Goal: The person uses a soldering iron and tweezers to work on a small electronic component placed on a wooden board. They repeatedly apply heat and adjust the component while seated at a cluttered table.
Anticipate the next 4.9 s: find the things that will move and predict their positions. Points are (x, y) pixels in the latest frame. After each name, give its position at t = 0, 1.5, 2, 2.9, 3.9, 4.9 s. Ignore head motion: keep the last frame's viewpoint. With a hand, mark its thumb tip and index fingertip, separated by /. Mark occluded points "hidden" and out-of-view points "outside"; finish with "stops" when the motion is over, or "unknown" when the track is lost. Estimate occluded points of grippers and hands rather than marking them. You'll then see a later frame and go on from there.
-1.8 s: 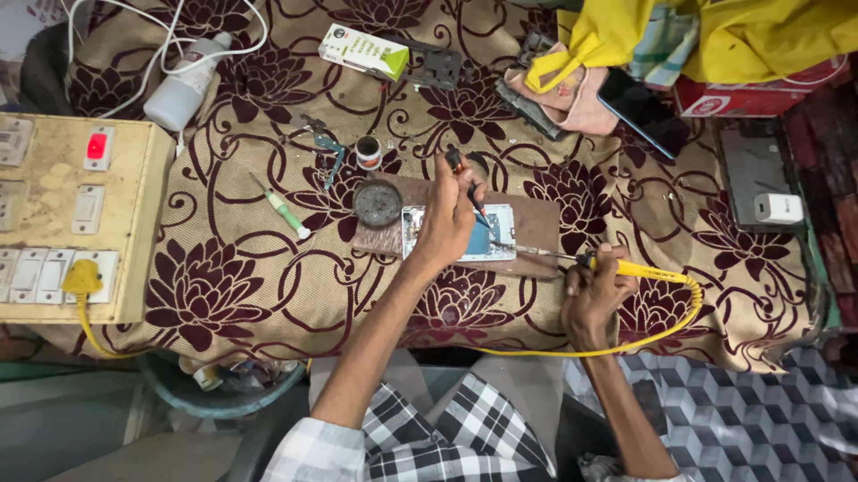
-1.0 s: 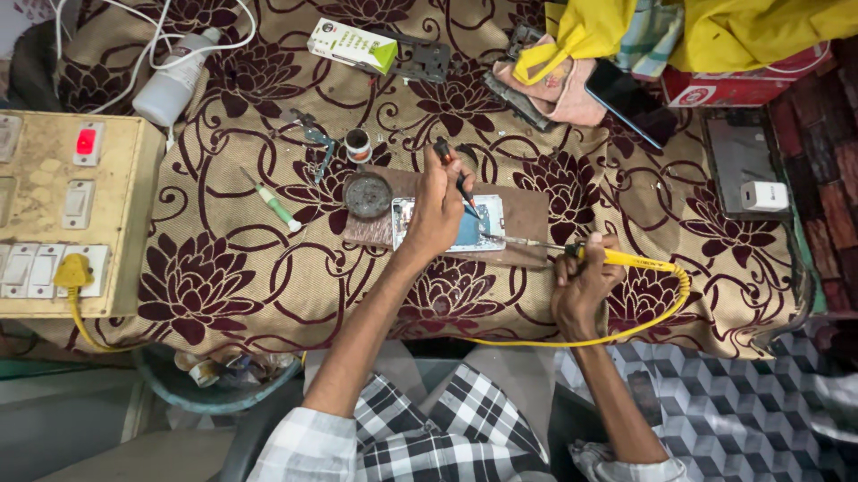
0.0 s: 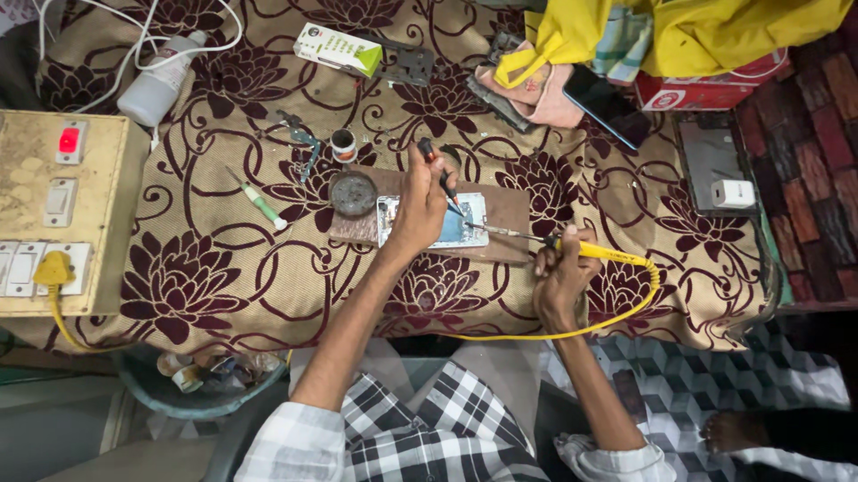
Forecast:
black and orange tweezers: (442, 179) (443, 177) (444, 178) (442, 176) (448, 172) (463, 176)
left hand: (437, 161)/(442, 162) (441, 156)/(443, 160) (441, 158)/(444, 163) (439, 159)/(443, 162) (440, 150)/(447, 154) (459, 155)/(466, 160)
right hand: (571, 230)/(566, 247) (575, 227)/(564, 246) (573, 224)/(564, 242) (574, 230)/(571, 243) (594, 228)/(570, 244) (583, 228)/(574, 241)

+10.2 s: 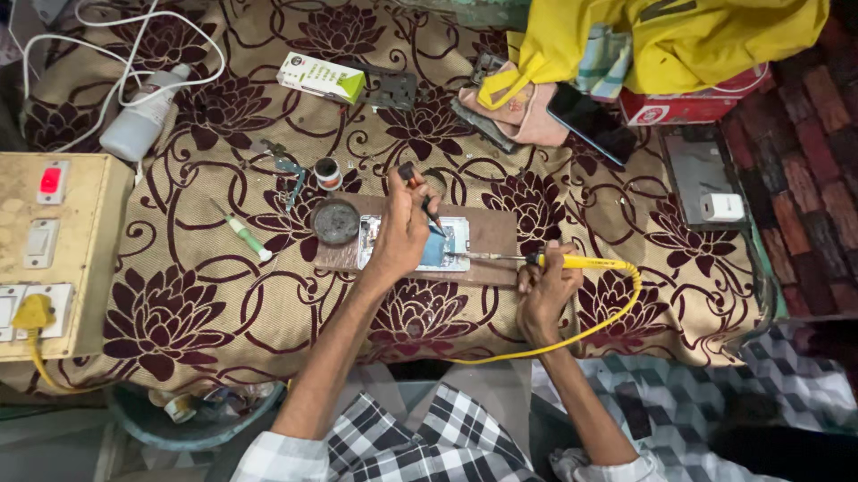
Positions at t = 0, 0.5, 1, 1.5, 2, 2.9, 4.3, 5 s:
black and orange tweezers: (424, 201) (424, 203) (437, 209) (441, 204) (431, 203) (435, 202) (428, 204) (425, 205)
left hand: (420, 198)/(425, 186) (420, 182)/(426, 185) (431, 193)/(439, 198) (439, 186)/(442, 187) (421, 184)/(430, 187) (430, 186)/(435, 188) (426, 200)/(430, 190) (424, 202)/(425, 189)
right hand: (554, 243)/(550, 264) (560, 245)/(556, 265) (561, 250)/(555, 265) (573, 249)/(564, 264) (566, 247)/(555, 264) (566, 244)/(551, 259) (556, 241)/(550, 257) (551, 237)/(544, 255)

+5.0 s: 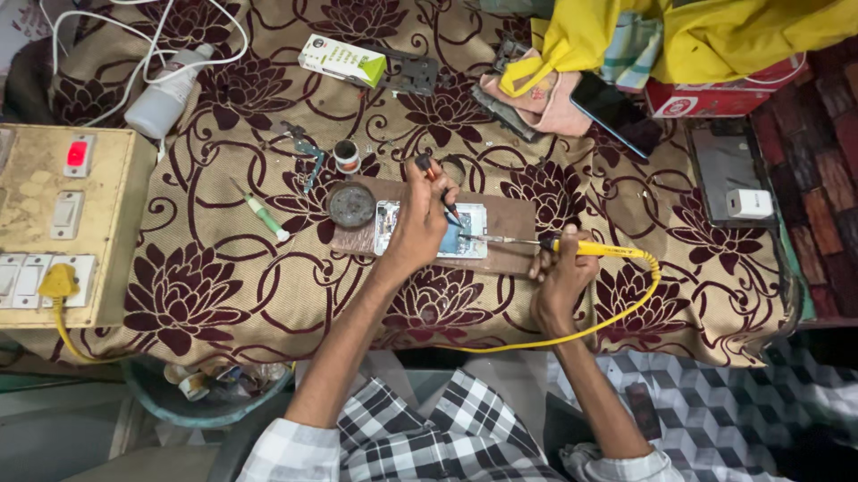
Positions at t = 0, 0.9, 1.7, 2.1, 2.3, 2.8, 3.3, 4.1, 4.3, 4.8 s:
yellow soldering iron: (555, 246) (557, 251) (555, 244) (556, 246) (556, 249) (558, 252) (560, 253) (592, 268) (580, 271) (594, 259)
black and orange tweezers: (441, 191) (439, 192) (440, 192) (440, 193) (438, 192) (432, 188) (419, 186) (434, 189) (416, 171) (419, 178)
left hand: (440, 189)/(442, 175) (435, 185)/(438, 171) (434, 192)/(436, 172) (435, 190)/(439, 177) (434, 188)/(438, 173) (428, 192)/(429, 169) (415, 184)/(414, 173) (430, 172)/(438, 175) (411, 163)/(418, 163) (416, 163)/(419, 162)
right hand: (568, 228)/(560, 246) (572, 235)/(566, 254) (570, 229)/(562, 246) (571, 230)/(565, 248) (572, 234)/(566, 248) (574, 235)/(570, 252) (575, 236)/(570, 253) (616, 265)/(586, 273) (603, 263)/(582, 271) (618, 261)/(603, 256)

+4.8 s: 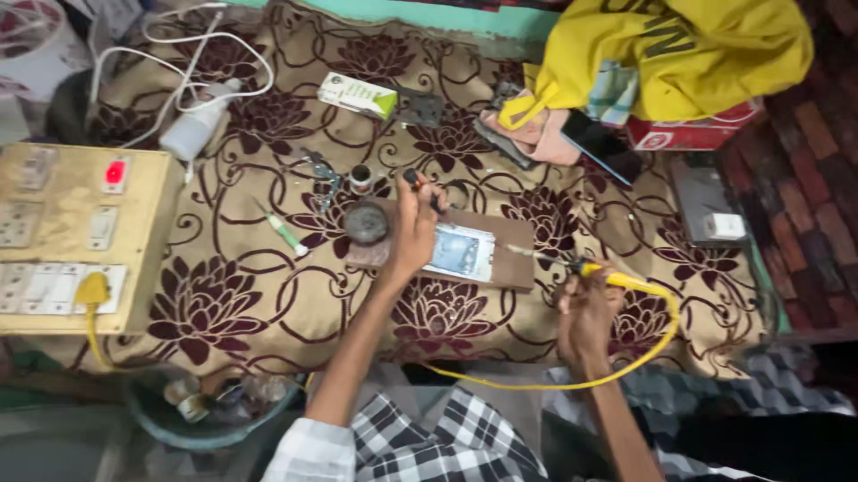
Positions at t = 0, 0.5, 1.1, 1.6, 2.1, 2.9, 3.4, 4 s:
yellow soldering iron: (586, 269) (612, 284) (566, 267) (552, 267) stops
black and orange tweezers: (428, 195) (457, 212) (441, 203) stops
left hand: (425, 182)/(428, 182) (456, 197)/(461, 202) (437, 190)/(441, 192) stops
right hand: (607, 270)/(593, 267) (635, 289)/(627, 288) (580, 263)/(571, 265) (563, 258)/(550, 265) stops

